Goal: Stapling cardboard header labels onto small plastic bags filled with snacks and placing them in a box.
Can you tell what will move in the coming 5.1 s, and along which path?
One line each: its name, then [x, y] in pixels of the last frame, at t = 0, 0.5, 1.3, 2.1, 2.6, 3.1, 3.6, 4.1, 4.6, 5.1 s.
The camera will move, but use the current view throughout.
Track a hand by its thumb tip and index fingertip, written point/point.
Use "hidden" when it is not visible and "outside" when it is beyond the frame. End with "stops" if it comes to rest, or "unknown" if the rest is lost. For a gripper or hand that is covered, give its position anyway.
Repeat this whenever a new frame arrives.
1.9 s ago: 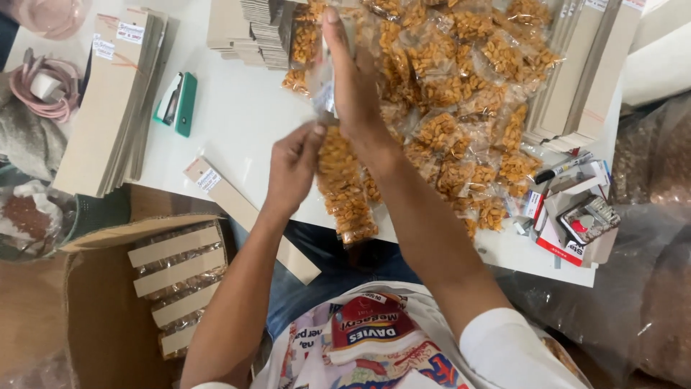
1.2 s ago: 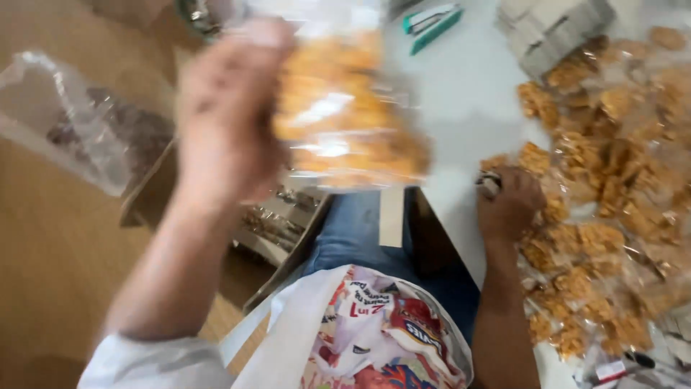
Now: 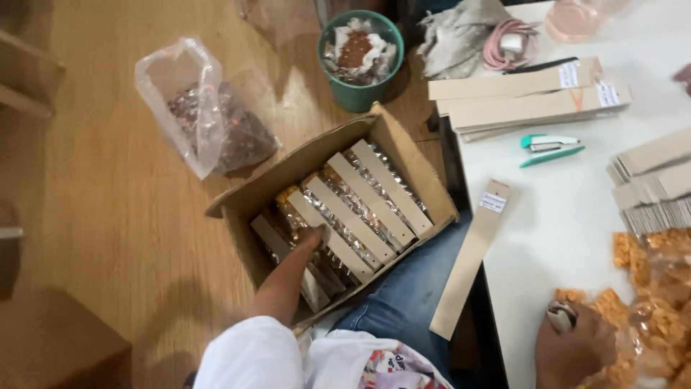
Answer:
labelled cardboard header strip: [471, 257] [471, 257] [469, 251] [456, 247] [488, 243] [622, 190] outside outside outside [614, 182]
beige stapler: [560, 317] outside outside [610, 242] [553, 294] [629, 333] [649, 343] outside outside [570, 317]
small snack bag: hidden hidden hidden hidden hidden hidden [600, 332] [648, 349] [630, 324] [518, 279]
left hand: [324, 224]/[311, 231] [300, 234]/[303, 221] [451, 297]/[441, 242] [429, 297]/[420, 261] [435, 279]/[428, 263] [504, 254]/[508, 242] [629, 312]/[634, 299] [677, 332]/[690, 320] [622, 297]/[643, 265] [521, 257]/[518, 260]
right hand: [563, 305]/[573, 303] outside outside [609, 256]/[630, 237] [570, 294]/[576, 281] [628, 335]/[651, 335] [626, 329]/[656, 325] outside outside [580, 328]/[586, 317]

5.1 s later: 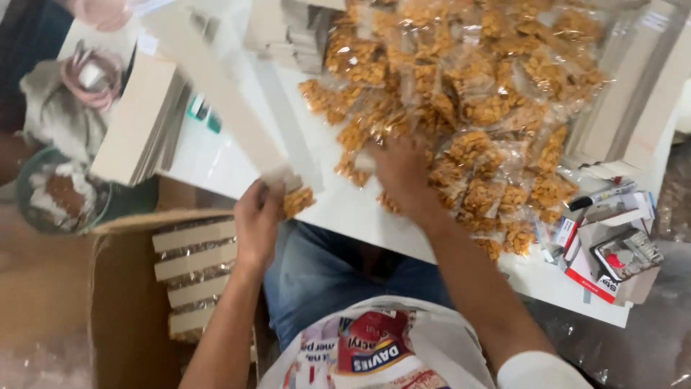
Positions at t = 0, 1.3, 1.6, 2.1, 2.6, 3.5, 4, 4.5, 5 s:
labelled cardboard header strip: [221, 92] [320, 77] [283, 76] [317, 64] [320, 68] [271, 106] [281, 108] [289, 107] [307, 96]
beige stapler: [366, 161] [359, 126] [434, 128] [371, 140] [387, 94] [410, 118] [415, 150] [392, 134] [356, 137]
small snack bag: [295, 199] [340, 197] [338, 192] [343, 193] [348, 184] [330, 208] [335, 208] [335, 208] [340, 212]
small snack bag: hidden hidden hidden [360, 179] [349, 171] [327, 191] [331, 191] [332, 191] hidden
small snack bag: hidden hidden hidden hidden hidden hidden hidden [376, 123] [334, 178]
left hand: [275, 188]/[278, 190] [335, 186]/[341, 189] [325, 169]/[324, 155] [327, 161]/[331, 151] [336, 155]/[340, 175] [313, 171]/[313, 161] [316, 172]/[314, 162] [319, 167]/[320, 157] [303, 156]/[318, 161]
right hand: [377, 159]/[372, 149] [349, 95]/[332, 93] [429, 143]/[433, 123] [362, 153]/[364, 133] [363, 85]/[364, 104] [407, 121]/[417, 105] [413, 157]/[413, 127] [405, 146]/[388, 135] [343, 156]/[346, 141]

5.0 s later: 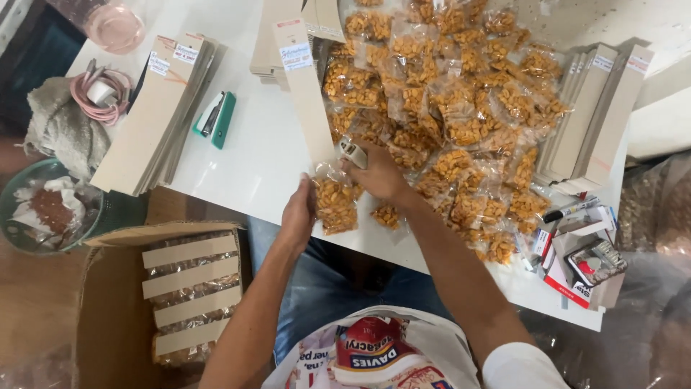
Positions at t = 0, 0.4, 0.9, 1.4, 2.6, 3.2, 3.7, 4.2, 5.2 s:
labelled cardboard header strip: [311, 113] [307, 115] [323, 123] [316, 131] [321, 130] [338, 134] [323, 132] [331, 138] [302, 151]
beige stapler: [353, 152] [351, 145] [364, 136] [369, 154] [417, 117] [372, 123] [399, 111] [364, 132] [357, 114]
small snack bag: [339, 220] [336, 216] [345, 219] [345, 227] [353, 229] [353, 231] [357, 228] [358, 230] [349, 234]
small snack bag: hidden hidden hidden [371, 168] [345, 187] hidden hidden hidden hidden
small snack bag: hidden hidden hidden hidden [368, 123] [350, 187] [345, 184] hidden hidden
small snack bag: hidden hidden hidden hidden hidden hidden hidden [344, 173] [317, 176]
left hand: [307, 166]/[318, 174] [324, 176]/[328, 191] [332, 185]/[338, 186] [325, 170]/[328, 166] [335, 164]/[336, 157] [335, 169]/[345, 179] [330, 164]/[332, 161] [308, 141]/[330, 149] [301, 162]/[307, 160]
right hand: [341, 170]/[343, 156] [329, 152]/[341, 147] [341, 129]/[343, 140] [359, 147]/[361, 142] [378, 121]/[384, 124] [354, 109]/[355, 120] [397, 118]/[411, 110] [354, 142]/[360, 135] [365, 101]/[369, 99]

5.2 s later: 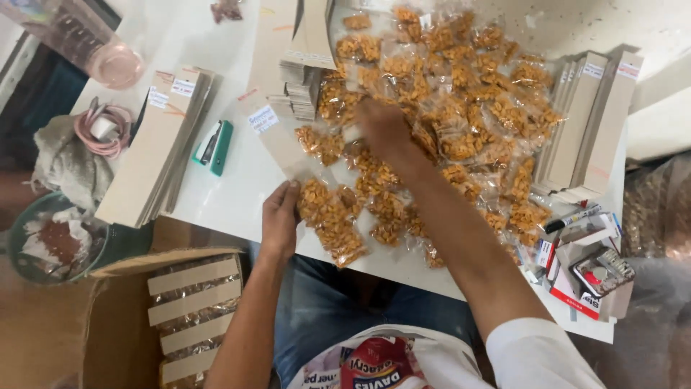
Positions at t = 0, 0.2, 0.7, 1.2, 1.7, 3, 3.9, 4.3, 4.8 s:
labelled cardboard header strip: [298, 173] [301, 172] [315, 172] [333, 180] [297, 164] [312, 182] [327, 178] [330, 181] [371, 190]
beige stapler: [352, 133] [354, 147] [340, 218] [337, 129] [380, 231] [369, 172] [331, 217] [369, 134] [372, 143]
small snack bag: [349, 253] [349, 255] [351, 257] [352, 255] [357, 254] [359, 258] [360, 262] [361, 263] [366, 263]
small snack bag: [340, 105] [341, 109] [323, 187] [337, 202] [301, 177] [322, 189] hidden hidden hidden
small snack bag: hidden hidden hidden hidden hidden hidden [338, 170] [333, 178] [367, 191]
left hand: [298, 184]/[303, 181] [299, 181]/[300, 172] [311, 164]/[324, 184] [329, 181]/[331, 202] [275, 154]/[285, 169] [300, 175]/[311, 184] [329, 161]/[334, 167] [311, 167]/[323, 181] [358, 177]/[364, 173]
right hand: [359, 120]/[363, 118] [354, 126]/[360, 126] [330, 188]/[336, 198] [342, 113]/[325, 139] [363, 202]/[355, 209] [361, 187]/[368, 161] [319, 190]/[320, 190] [345, 132]/[352, 128] [381, 107]/[359, 113]

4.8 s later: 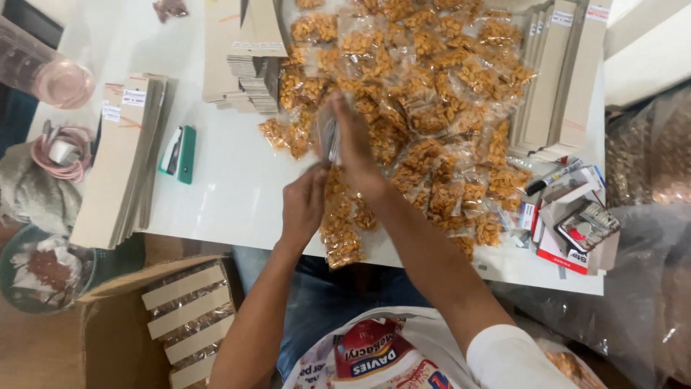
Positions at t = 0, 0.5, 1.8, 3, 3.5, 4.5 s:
labelled cardboard header strip: [335, 182] [320, 177] [326, 188] [237, 386] outside outside
beige stapler: [331, 132] [320, 186] [356, 118] [355, 177] [450, 94] [406, 102]
small snack bag: [344, 254] [351, 260] [347, 268] hidden hidden hidden
small snack bag: hidden [317, 147] [328, 187] hidden hidden hidden
left hand: [324, 169]/[332, 163] [291, 138]/[298, 135] [303, 178]/[314, 189] outside [206, 354]/[202, 361] [190, 324]/[172, 322]
right hand: [330, 94]/[316, 102] [314, 154]/[315, 156] [345, 105]/[333, 124] [343, 172]/[352, 170] [428, 90]/[442, 86] [349, 134]/[364, 104]

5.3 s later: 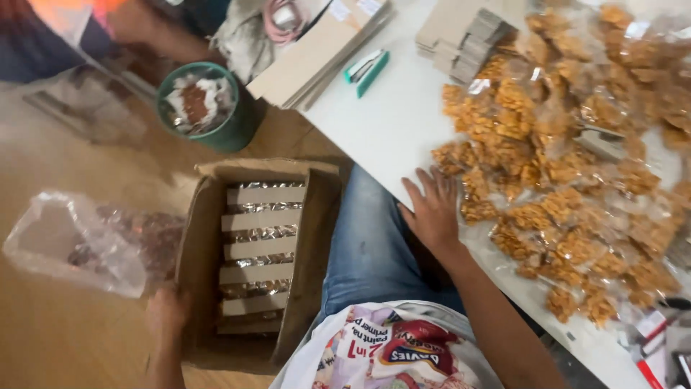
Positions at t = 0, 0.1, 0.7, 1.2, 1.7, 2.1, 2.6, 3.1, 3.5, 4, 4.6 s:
open cardboard box: [257, 265] [245, 276] [181, 336] [188, 309] [194, 258] [202, 256] [216, 231] [264, 204] [256, 219] [321, 161] [321, 161]
left hand: [186, 293]/[177, 294] [171, 317]/[169, 305] [216, 354]/[220, 367] [268, 308]/[269, 315] [239, 163]/[240, 181] [308, 306]/[296, 311] [302, 213]/[299, 217] [319, 228]/[318, 242] [315, 286]/[322, 284] unknown
right hand: [400, 203]/[405, 181] [400, 203]/[405, 182] [399, 203]/[403, 182] [397, 200]/[401, 179] [397, 200]/[402, 176] [399, 202]/[404, 178] [403, 198]/[408, 177] [402, 200]/[406, 179] [399, 200]/[405, 179] [405, 206]/[414, 186] [539, 231]/[542, 220]

